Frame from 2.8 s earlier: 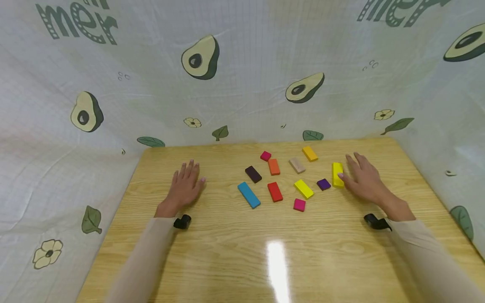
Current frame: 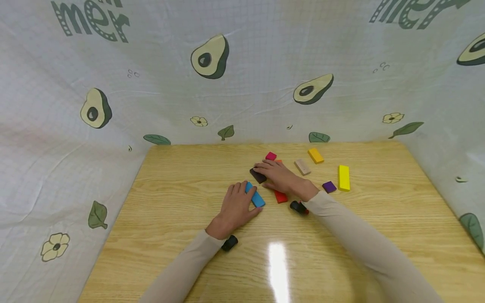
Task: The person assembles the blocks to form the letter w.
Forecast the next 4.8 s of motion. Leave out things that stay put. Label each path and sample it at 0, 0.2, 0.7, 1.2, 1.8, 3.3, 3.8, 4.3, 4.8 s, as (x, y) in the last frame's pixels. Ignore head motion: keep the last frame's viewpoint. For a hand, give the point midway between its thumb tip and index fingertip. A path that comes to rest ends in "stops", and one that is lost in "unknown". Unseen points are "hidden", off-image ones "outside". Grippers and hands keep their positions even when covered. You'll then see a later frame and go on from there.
long blue block: (255, 195) (254, 196) (226, 191) (204, 190) (204, 191) (211, 194) (213, 195) stops
dark brown block: (258, 176) (258, 176) (258, 175) (257, 176) (254, 178) (213, 172) (209, 174) stops
left hand: (260, 199) (258, 199) (231, 195) (207, 194) (207, 194) (213, 199) stops
right hand: (259, 178) (258, 178) (257, 178) (257, 178) (255, 179) (209, 173) (205, 174) (204, 176) (219, 176)

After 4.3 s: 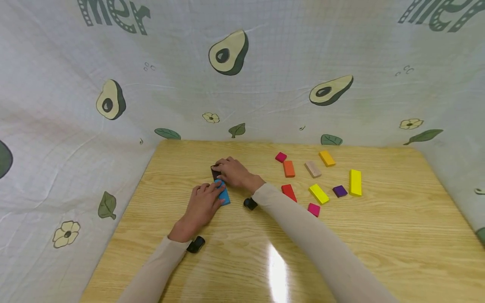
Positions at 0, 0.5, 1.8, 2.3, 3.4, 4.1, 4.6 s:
pink square block: (314, 210) (314, 210) (314, 210) (316, 210) (279, 207) (245, 204) (238, 204)
left hand: (224, 196) (224, 195) (219, 185) stops
right hand: (213, 173) (228, 174) (299, 198) (314, 211) (279, 210) (243, 207) (236, 206)

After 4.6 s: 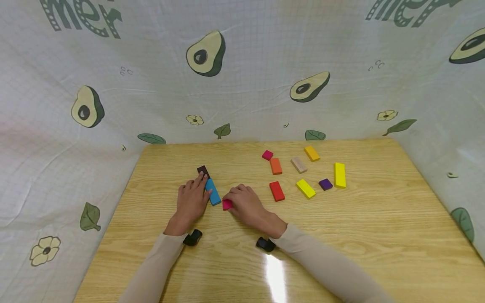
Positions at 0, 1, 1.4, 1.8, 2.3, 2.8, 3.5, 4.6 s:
red block: (277, 191) (277, 191) (277, 191) (277, 192) (274, 193) (254, 192) (239, 191) (236, 191)
right hand: (225, 207) (245, 198) (270, 195) (281, 194) (273, 195) (253, 194) (237, 193) (250, 187)

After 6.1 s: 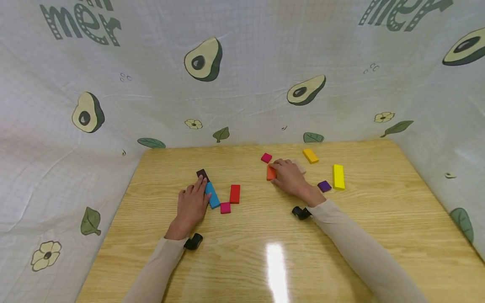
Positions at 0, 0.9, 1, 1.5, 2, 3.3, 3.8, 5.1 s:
orange block: (271, 172) (244, 173) (243, 174) (240, 175) stops
pink square block: (266, 157) (266, 157) (266, 157) (266, 157) (266, 157) (266, 157) (266, 158) (250, 165)
left hand: (207, 189) (207, 189) (207, 189) (207, 188) (207, 189) (232, 187) (236, 188) (237, 189)
right hand: (272, 173) (244, 175) (242, 176) (239, 176) (237, 176) (255, 167) (267, 159) (250, 167)

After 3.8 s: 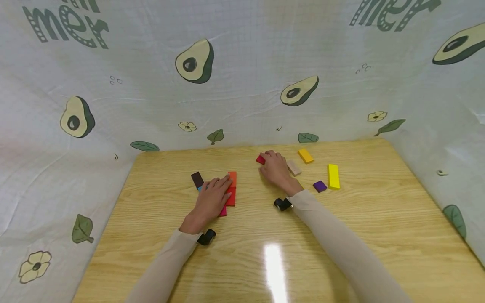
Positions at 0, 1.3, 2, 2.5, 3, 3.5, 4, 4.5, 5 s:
pink square block: (261, 159) (245, 166) (241, 169) stops
medium yellow block: (299, 191) (299, 191) (299, 191) (299, 191) (299, 191) (301, 192) (298, 193) (271, 185) (256, 179)
right hand: (262, 160) (245, 168) (241, 170) (260, 173) (286, 181) (299, 194) (300, 194) (273, 186) (257, 181)

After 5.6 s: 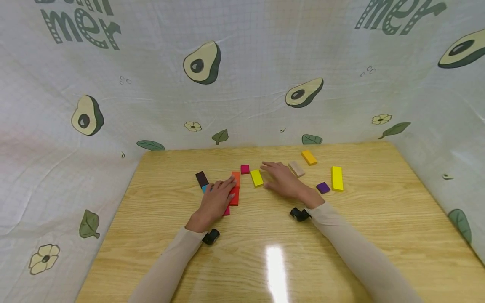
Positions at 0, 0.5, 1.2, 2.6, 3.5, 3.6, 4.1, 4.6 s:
beige wooden block: (296, 168) (296, 169) (297, 169) (272, 194) (263, 199) (263, 199) (262, 197) (263, 194)
right hand: (264, 177) (296, 170) (297, 170) (271, 195) (261, 201) (261, 201) stops

